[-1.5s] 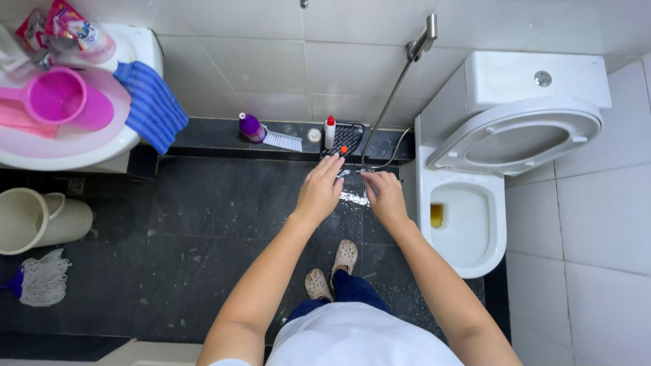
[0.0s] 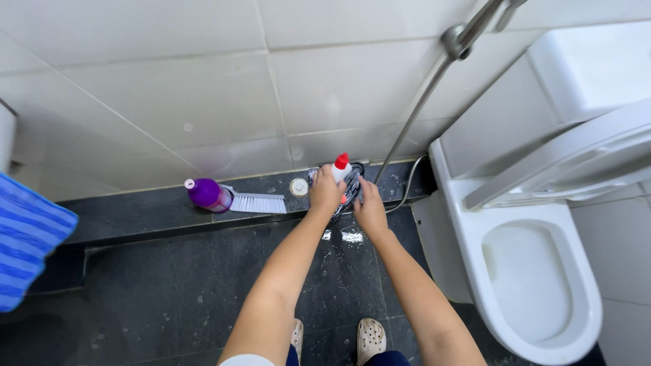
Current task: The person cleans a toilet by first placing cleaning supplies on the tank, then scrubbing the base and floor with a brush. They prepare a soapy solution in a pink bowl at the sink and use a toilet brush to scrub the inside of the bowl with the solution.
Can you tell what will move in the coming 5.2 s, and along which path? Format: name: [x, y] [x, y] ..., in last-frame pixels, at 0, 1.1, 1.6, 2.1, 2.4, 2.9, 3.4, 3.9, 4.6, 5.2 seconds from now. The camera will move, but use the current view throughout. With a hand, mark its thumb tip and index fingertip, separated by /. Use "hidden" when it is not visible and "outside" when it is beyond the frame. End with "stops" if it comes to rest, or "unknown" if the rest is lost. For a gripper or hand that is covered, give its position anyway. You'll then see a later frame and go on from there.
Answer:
white cleaner bottle with red cap: [341, 170] outside [640, 40] outside stops
white hand scrub brush: [253, 202] [253, 202] [253, 202] [253, 202] [253, 202] [253, 202] [253, 202] [283, 192] [316, 200] [549, 263]
left hand: [342, 182]/[330, 168] outside outside outside [512, 142]/[502, 127] [316, 209]/[315, 204] [280, 206]/[281, 203] [278, 190]/[279, 186] [307, 199]/[311, 191] [473, 264]/[476, 239]
right hand: [356, 199]/[359, 176] outside outside outside [495, 138]/[489, 131] [358, 213]/[358, 211] [307, 208]/[310, 207] [302, 196]/[305, 195] [334, 208]/[334, 209] outside

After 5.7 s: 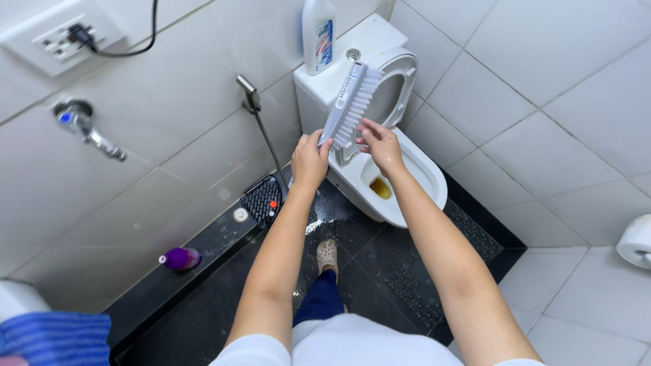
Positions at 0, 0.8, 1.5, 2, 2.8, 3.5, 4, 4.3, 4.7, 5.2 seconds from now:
white hand scrub brush: [349, 105] [379, 45] [371, 25] [371, 25] [371, 25] hidden hidden hidden hidden hidden
left hand: [330, 140]/[324, 132] [372, 74]/[372, 59] [402, 60]/[400, 47] [442, 85]/[439, 84] [458, 96]/[454, 96] [413, 104]/[408, 112] [393, 108]/[391, 116] [394, 109]/[389, 118] [399, 110]/[394, 118] [391, 108]/[385, 114]
right hand: [365, 131]/[363, 119] [402, 53]/[400, 48] [421, 61]/[420, 64] [460, 82]/[456, 85] [474, 90]/[466, 91] [427, 106]/[417, 111] [401, 119]/[393, 123] [387, 133]/[383, 132] [389, 137]/[385, 134] [386, 147]/[382, 145]

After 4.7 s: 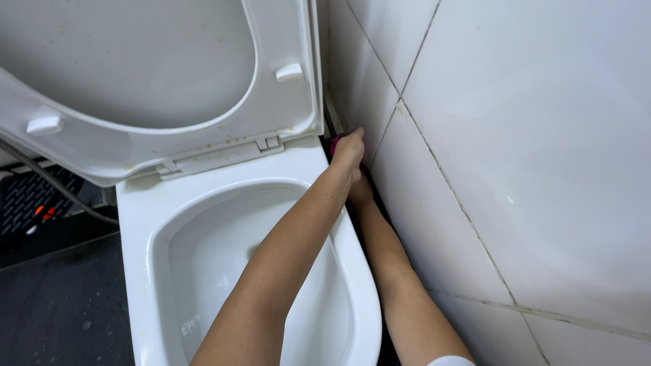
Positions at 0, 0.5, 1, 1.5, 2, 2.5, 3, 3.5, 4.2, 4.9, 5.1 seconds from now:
pink brush with long metal handle: [332, 132] [331, 97] [333, 139] [246, 249] [315, 183] outside outside outside hidden hidden hidden
teal toilet brush holder: hidden hidden hidden hidden hidden hidden hidden hidden [211, 355] [102, 246] [84, 244]
left hand: [359, 129]/[352, 139] [340, 114]/[333, 121] [349, 110]/[342, 101] [347, 144]/[337, 136] [365, 144]/[359, 142] [386, 223]/[381, 228] outside outside outside outside outside
right hand: [336, 169]/[337, 159] [338, 180]/[337, 171] [345, 202]/[340, 190] [334, 141]/[336, 128] [340, 152]/[345, 145] [373, 237]/[371, 220] outside outside outside [5, 265]/[40, 252] outside/[27, 241]

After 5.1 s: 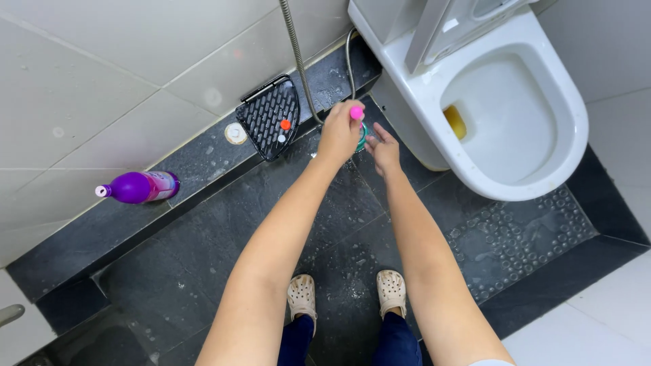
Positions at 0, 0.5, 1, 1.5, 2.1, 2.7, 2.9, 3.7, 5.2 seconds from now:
pink brush with long metal handle: [356, 116] [332, 127] [321, 130] [329, 252] stops
toilet brush with black handle: hidden [347, 132] [357, 128] [361, 118] [348, 211] [329, 271] [336, 282] [333, 236] [330, 203]
left hand: [359, 114]/[361, 104] [340, 121]/[337, 114] [326, 132]/[326, 117] [324, 185]/[328, 171] [338, 209]/[354, 201] [333, 271]/[334, 254] [338, 284]/[338, 266] [323, 258]/[319, 247] [317, 214]/[314, 210]
right hand: [370, 137]/[376, 123] [341, 146]/[347, 121] [357, 118]/[362, 108] [378, 111]/[382, 94] [370, 251]/[370, 225] [342, 346]/[331, 323] [346, 344]/[337, 321] [365, 273]/[361, 261] [351, 216]/[353, 213]

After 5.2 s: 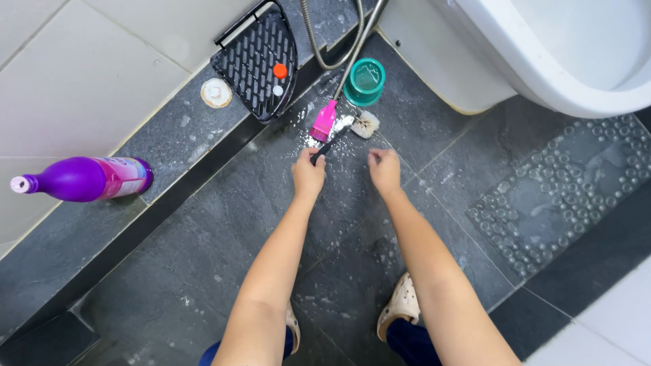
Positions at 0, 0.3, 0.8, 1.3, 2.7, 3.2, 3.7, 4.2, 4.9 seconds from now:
toilet brush with black handle: [339, 136] [331, 130] [345, 142] [404, 148] hidden hidden hidden hidden hidden
left hand: [321, 156]/[315, 151] [315, 131]/[309, 129] [328, 138]/[322, 135] [412, 161]/[416, 147] unknown
right hand: [371, 155]/[372, 151] [366, 117]/[365, 115] [363, 151]/[367, 140] [380, 164]/[384, 159] outside outside outside outside outside

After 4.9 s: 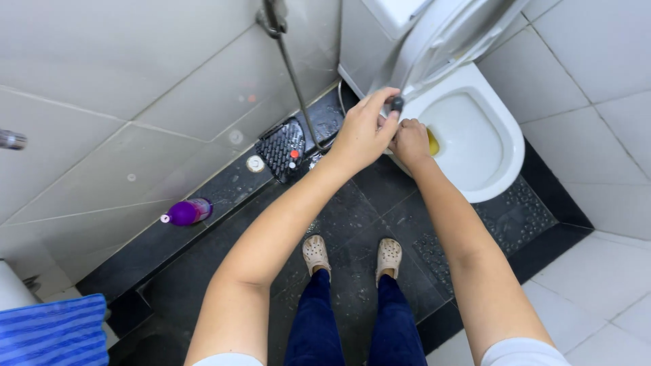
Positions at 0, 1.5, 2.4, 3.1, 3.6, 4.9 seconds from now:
toilet brush with black handle: [395, 114] [274, 149] [341, 151] [341, 155] [337, 160] [337, 160]
left hand: [395, 116]/[397, 91] [243, 156]/[238, 149] [335, 151]/[335, 146] [340, 160]/[335, 156] [352, 159]/[341, 156] [286, 194]/[285, 185]
right hand: [386, 145]/[394, 139] [288, 153]/[276, 141] [377, 177]/[377, 168] [359, 168]/[356, 165] [360, 167]/[357, 164] [311, 168]/[305, 164]

